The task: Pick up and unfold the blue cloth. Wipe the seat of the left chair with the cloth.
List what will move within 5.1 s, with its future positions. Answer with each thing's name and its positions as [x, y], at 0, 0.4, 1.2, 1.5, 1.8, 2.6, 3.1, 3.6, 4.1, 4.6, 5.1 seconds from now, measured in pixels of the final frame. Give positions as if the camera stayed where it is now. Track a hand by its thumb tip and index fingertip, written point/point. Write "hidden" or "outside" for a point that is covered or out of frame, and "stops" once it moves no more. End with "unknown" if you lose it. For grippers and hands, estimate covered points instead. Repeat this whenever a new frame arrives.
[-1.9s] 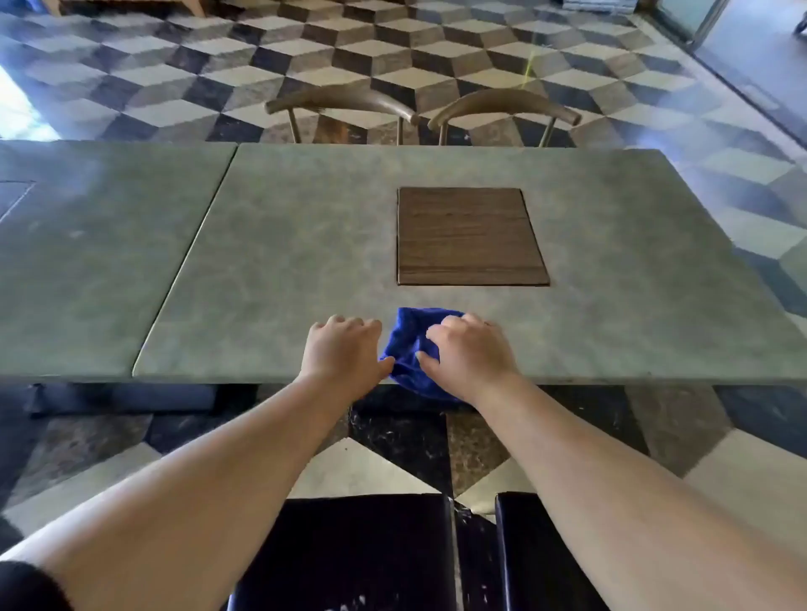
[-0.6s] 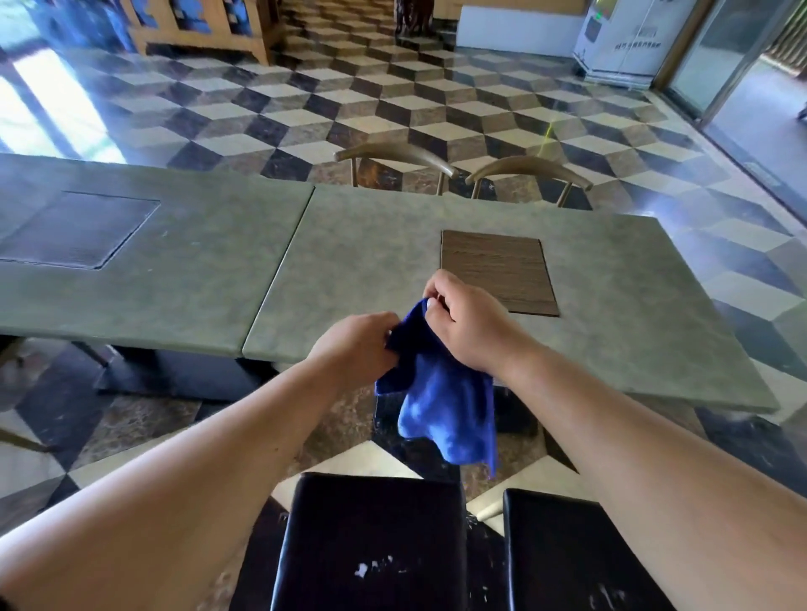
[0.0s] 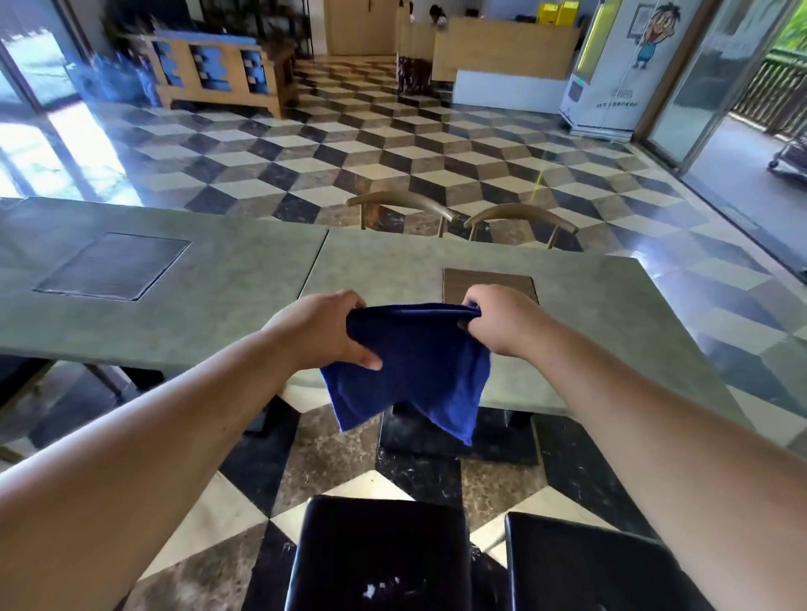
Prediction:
blue cloth: [410, 363] [412, 343] [404, 341] [409, 375] [393, 402] [348, 487] [339, 516] [355, 519] [434, 518] [371, 531] [394, 535]
left hand: [380, 358]/[361, 318] [346, 312]/[339, 326] [347, 297]/[356, 318] [359, 355]/[353, 332] [350, 387]/[352, 381] [307, 483]/[309, 479] [335, 574]/[299, 553] [338, 584]/[301, 565] stops
right hand: [472, 321]/[468, 322] [474, 302]/[472, 306] [474, 299]/[457, 324] [460, 348]/[462, 315] [456, 383]/[450, 387] [385, 478]/[381, 478] [323, 533]/[317, 505] [331, 531]/[329, 503] [425, 528]/[431, 502] [335, 539]/[342, 509] [373, 554]/[369, 527]

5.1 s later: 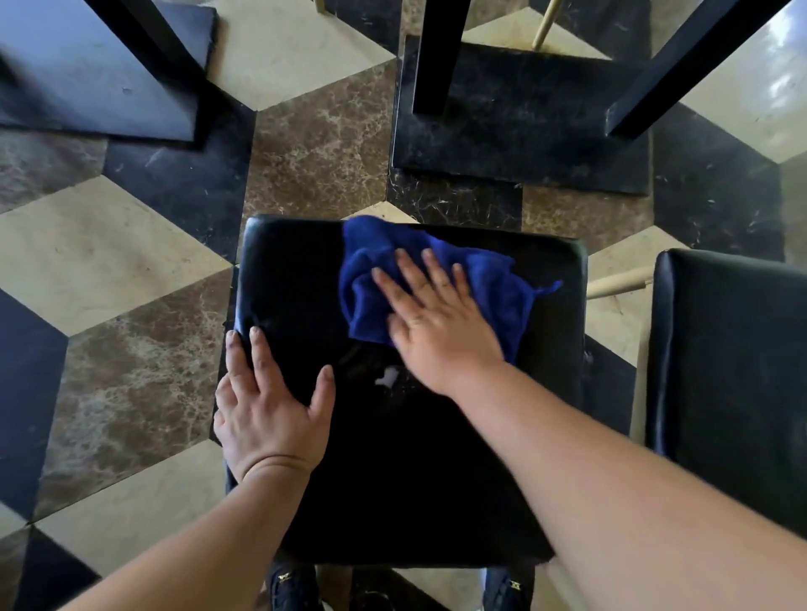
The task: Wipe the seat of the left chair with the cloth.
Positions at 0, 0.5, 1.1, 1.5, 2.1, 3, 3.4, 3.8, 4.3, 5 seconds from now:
blue cloth: [435, 287] [461, 315] [444, 313] [493, 305] [408, 453] [492, 476] [499, 286] [389, 279] [328, 396] [473, 287]
left hand: [326, 369]/[251, 335] [322, 367]/[248, 336] [322, 371]/[251, 336] [321, 368]/[248, 334] [319, 370]/[248, 336] [318, 370]/[248, 336] [319, 370]/[250, 336] [295, 366]/[258, 325] [194, 314]/[252, 322] [296, 382]/[251, 352]
right hand: [392, 319]/[381, 273] [398, 333]/[409, 280] [409, 355]/[386, 307] [435, 340]/[428, 289] [405, 517]/[357, 504] [510, 546]/[463, 543] [467, 320]/[446, 276] [328, 306]/[318, 257] [251, 459]/[241, 407] [438, 324]/[421, 280]

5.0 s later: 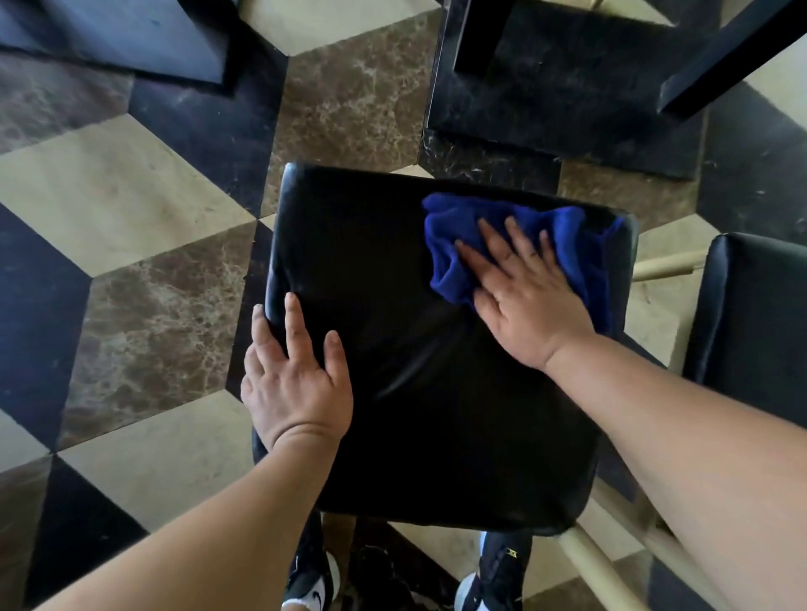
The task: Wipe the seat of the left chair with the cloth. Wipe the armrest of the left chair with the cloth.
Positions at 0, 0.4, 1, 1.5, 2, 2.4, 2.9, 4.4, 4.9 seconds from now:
blue cloth: [517, 254] [362, 260] [564, 254] [376, 396] [210, 530] outside outside outside outside
left hand: [327, 335]/[283, 301] [328, 353]/[279, 308] [329, 335]/[284, 301] [276, 358]/[280, 286] [196, 458]/[203, 529] outside/[112, 590] outside outside outside
right hand: [476, 289]/[462, 242] [297, 299]/[289, 250] [520, 289]/[522, 237] [299, 417]/[303, 372] [203, 514]/[170, 533] outside unknown

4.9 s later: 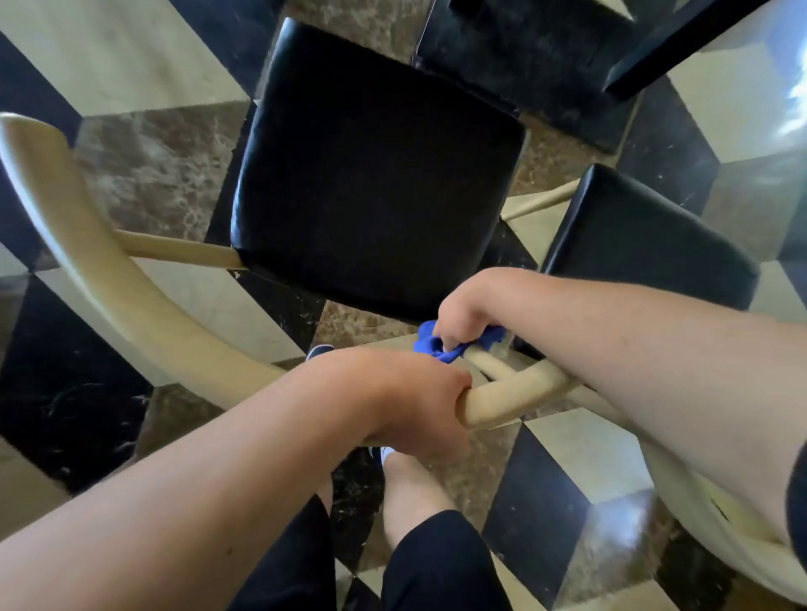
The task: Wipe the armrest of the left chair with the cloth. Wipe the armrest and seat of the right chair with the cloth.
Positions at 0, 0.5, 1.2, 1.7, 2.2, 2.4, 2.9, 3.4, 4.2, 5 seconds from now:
blue cloth: [448, 340] [493, 354] [693, 414] [798, 563] outside outside [727, 482] [638, 420] outside [763, 487]
left hand: [454, 438]/[457, 416] [451, 449]/[450, 403] [640, 427]/[680, 334] [766, 473]/[641, 443] [722, 432]/[658, 432] [739, 418]/[677, 405] [755, 381]/[732, 347] [744, 375]/[716, 344] outside/[717, 536] outside/[684, 513]
right hand: [461, 347]/[463, 355] [503, 341]/[515, 358] [680, 468]/[690, 406] outside/[805, 573] outside outside [639, 405]/[618, 409] [628, 395]/[629, 410] outside [775, 481]/[792, 496]

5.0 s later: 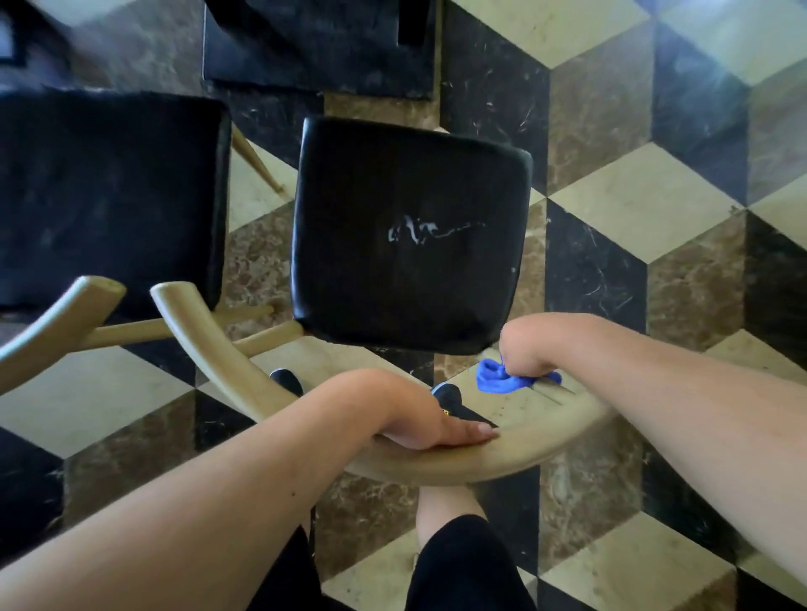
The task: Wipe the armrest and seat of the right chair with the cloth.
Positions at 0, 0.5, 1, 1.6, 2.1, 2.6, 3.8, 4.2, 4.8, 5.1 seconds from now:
blue cloth: [509, 377] [512, 303] [463, 179] [313, 130] [482, 154] [318, 172] [409, 176] [399, 257] [429, 301] [483, 167]
left hand: [500, 425]/[415, 428] [395, 289]/[370, 259] [366, 241]/[325, 204] [338, 240]/[315, 207] [364, 249]/[326, 209] [343, 250]/[315, 215] [351, 243]/[324, 208] stops
right hand: [520, 366]/[535, 376] [536, 293]/[547, 306] [471, 171]/[463, 183] [293, 144]/[286, 132] [477, 166]/[485, 158] [313, 188]/[308, 177] [409, 192]/[408, 189] [404, 270]/[399, 271] [442, 316]/[434, 317] [488, 182]/[484, 171]

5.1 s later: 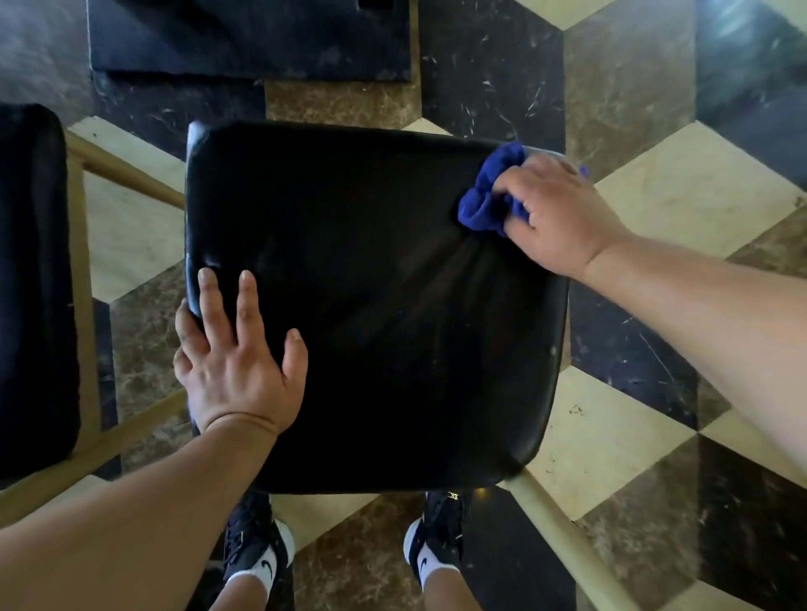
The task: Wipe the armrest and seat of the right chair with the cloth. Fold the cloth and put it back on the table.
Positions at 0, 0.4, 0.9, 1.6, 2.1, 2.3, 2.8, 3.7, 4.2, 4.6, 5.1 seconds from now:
blue cloth: [497, 191] [502, 451] [422, 184] [244, 453] [424, 201] [349, 358] [206, 300] hidden hidden hidden hidden
left hand: [290, 332]/[238, 278] [293, 333]/[241, 280] [295, 329]/[248, 275] [167, 247]/[184, 242] [288, 323]/[243, 277] [289, 326]/[246, 279] [154, 182]/[218, 307] unknown
right hand: [508, 215]/[499, 196] [523, 492]/[512, 488] [421, 205]/[429, 181] [268, 493]/[247, 481] [426, 242]/[429, 222] [358, 396]/[348, 386] [246, 255]/[174, 219] unknown

